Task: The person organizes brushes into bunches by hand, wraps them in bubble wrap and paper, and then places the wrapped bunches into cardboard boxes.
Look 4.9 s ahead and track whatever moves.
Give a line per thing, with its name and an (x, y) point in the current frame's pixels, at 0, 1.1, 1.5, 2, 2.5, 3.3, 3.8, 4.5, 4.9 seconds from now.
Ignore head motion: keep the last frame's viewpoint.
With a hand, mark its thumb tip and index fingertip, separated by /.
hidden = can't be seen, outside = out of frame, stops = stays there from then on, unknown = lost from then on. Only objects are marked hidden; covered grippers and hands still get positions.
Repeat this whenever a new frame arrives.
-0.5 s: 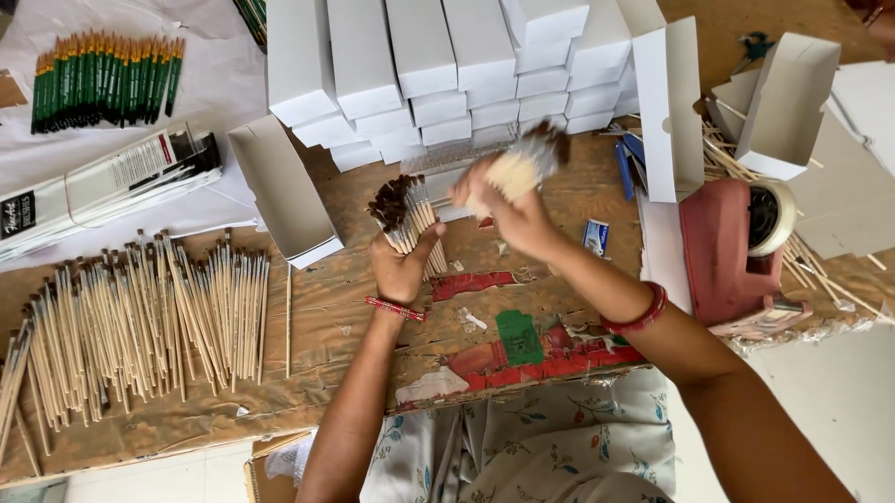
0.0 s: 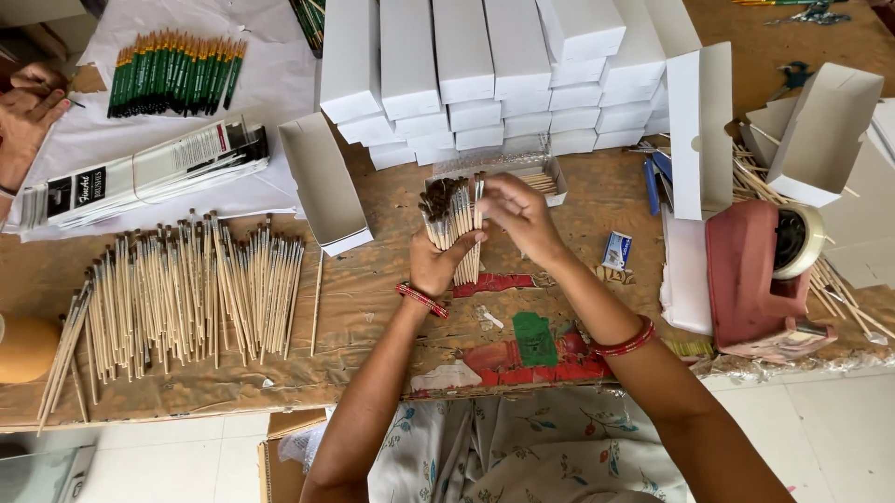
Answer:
bunch of wooden-handled brushes: hidden (517, 205) (510, 217) (515, 215) (513, 220) (508, 225) (510, 213) (517, 217) (516, 219)
right hand: (490, 196)/(478, 183) (510, 195)/(497, 188) (483, 217)/(478, 208) (500, 204)/(494, 195) (491, 213)/(488, 199) (483, 221)/(478, 203) (497, 205)/(489, 195) (486, 216)/(482, 203) (487, 214)/(482, 197)

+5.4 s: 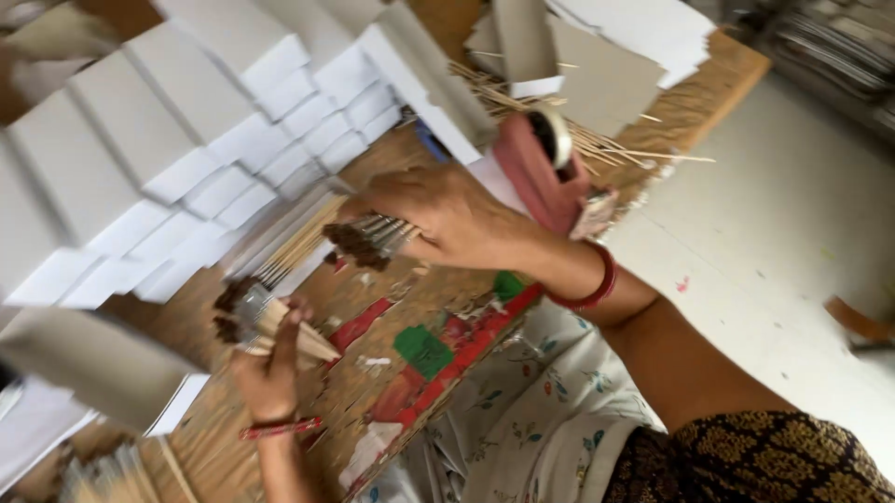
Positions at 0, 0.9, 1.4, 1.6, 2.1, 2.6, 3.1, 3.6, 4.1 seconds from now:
bunch of wooden-handled brushes: (268, 321) (265, 307) (253, 323) (257, 322) (249, 329) (259, 326) stops
bunch of wooden-handled brushes: (385, 238) (298, 243) (299, 264) (309, 272) (303, 270) (310, 276) stops
left hand: (292, 314)/(290, 302) (286, 303)/(281, 290) (285, 312)/(273, 305) (286, 312)/(260, 304) (272, 314)/(263, 301) (278, 314)/(278, 306) (281, 316)/(270, 303) stops
right hand: (364, 229)/(351, 213) (247, 248)/(231, 236) (278, 270)/(271, 263) (277, 287)/(264, 269) (276, 281)/(270, 280) (278, 297)/(266, 276) (287, 292)/(270, 263) (281, 296)/(268, 272) (282, 298)/(266, 275)

